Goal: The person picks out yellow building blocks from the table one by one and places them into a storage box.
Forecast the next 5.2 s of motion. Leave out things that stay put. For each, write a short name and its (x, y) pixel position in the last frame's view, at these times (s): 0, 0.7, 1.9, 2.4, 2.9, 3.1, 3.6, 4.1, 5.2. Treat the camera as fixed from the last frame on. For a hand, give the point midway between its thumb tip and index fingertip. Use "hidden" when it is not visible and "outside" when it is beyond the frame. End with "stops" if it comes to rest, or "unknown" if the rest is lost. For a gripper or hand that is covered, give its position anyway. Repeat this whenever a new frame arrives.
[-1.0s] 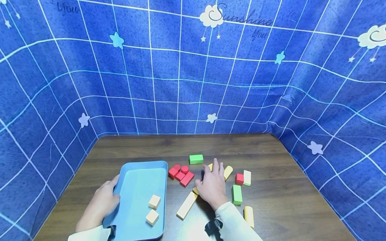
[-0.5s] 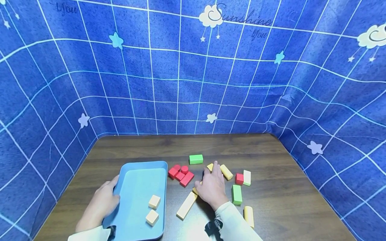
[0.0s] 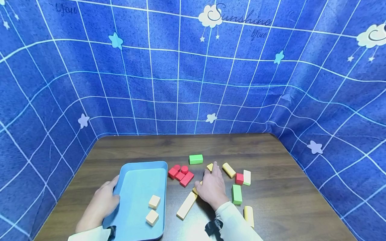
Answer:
yellow cube block: (210, 167) (211, 167) (207, 168) (205, 170) (203, 170) (202, 170) (200, 169) (196, 171) (189, 174)
right hand: (198, 176) (198, 176) (199, 171) (200, 169) (198, 167) (196, 167) (193, 166) (190, 167) (185, 174)

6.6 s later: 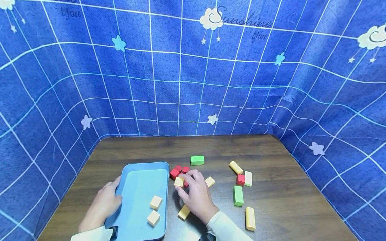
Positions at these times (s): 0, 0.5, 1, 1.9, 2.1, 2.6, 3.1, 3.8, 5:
yellow cube block: (179, 182) (175, 185) (172, 187) (167, 193) (165, 195) (163, 198) (161, 201) (157, 210) (151, 224)
right hand: (174, 182) (171, 184) (167, 187) (162, 193) (161, 195) (158, 198) (155, 202) (152, 210) (146, 227)

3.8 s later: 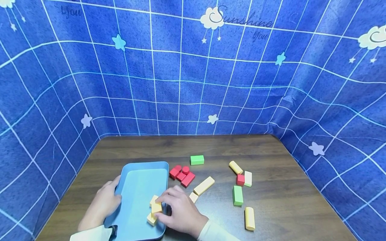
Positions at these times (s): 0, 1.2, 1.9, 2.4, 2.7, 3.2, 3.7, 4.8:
yellow cube block: (157, 210) (151, 224) (149, 223) (156, 207) (160, 202) (157, 212) stops
right hand: (152, 209) (146, 226) (143, 224) (151, 208) (155, 202) (157, 205) (165, 198) (187, 186)

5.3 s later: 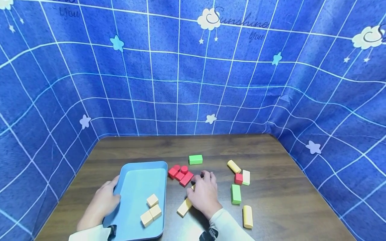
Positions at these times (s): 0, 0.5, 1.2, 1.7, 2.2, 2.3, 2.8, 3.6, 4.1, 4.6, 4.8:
long yellow block: (194, 187) (198, 181) (199, 179) (199, 179) (200, 178) (199, 178) (201, 179) (202, 178) (198, 176) (193, 176) (192, 176)
long yellow block: (186, 206) (186, 200) (186, 199) (187, 199) (187, 199) (187, 199) (185, 198) (180, 201) stops
right hand: (188, 185) (191, 182) (193, 182) (193, 182) (193, 182) (193, 182) (194, 180) (196, 173) (194, 175) (190, 174) (188, 174)

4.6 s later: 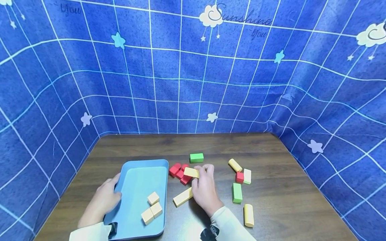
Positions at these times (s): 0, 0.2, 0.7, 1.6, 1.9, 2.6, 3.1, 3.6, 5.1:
long yellow block: (195, 173) (194, 173) (185, 173) (170, 176) (166, 177) (161, 180) (159, 180) (157, 181) (154, 184)
right hand: (191, 173) (189, 172) (182, 172) (168, 175) (164, 177) (158, 179) (155, 180) (153, 180) (152, 183)

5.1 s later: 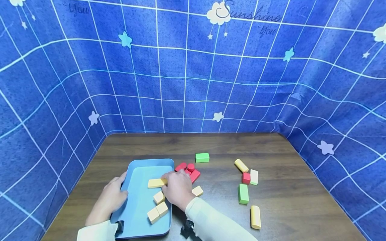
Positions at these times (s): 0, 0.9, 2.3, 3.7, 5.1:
right hand: (158, 182) (158, 183) (182, 172) (221, 159) (226, 164)

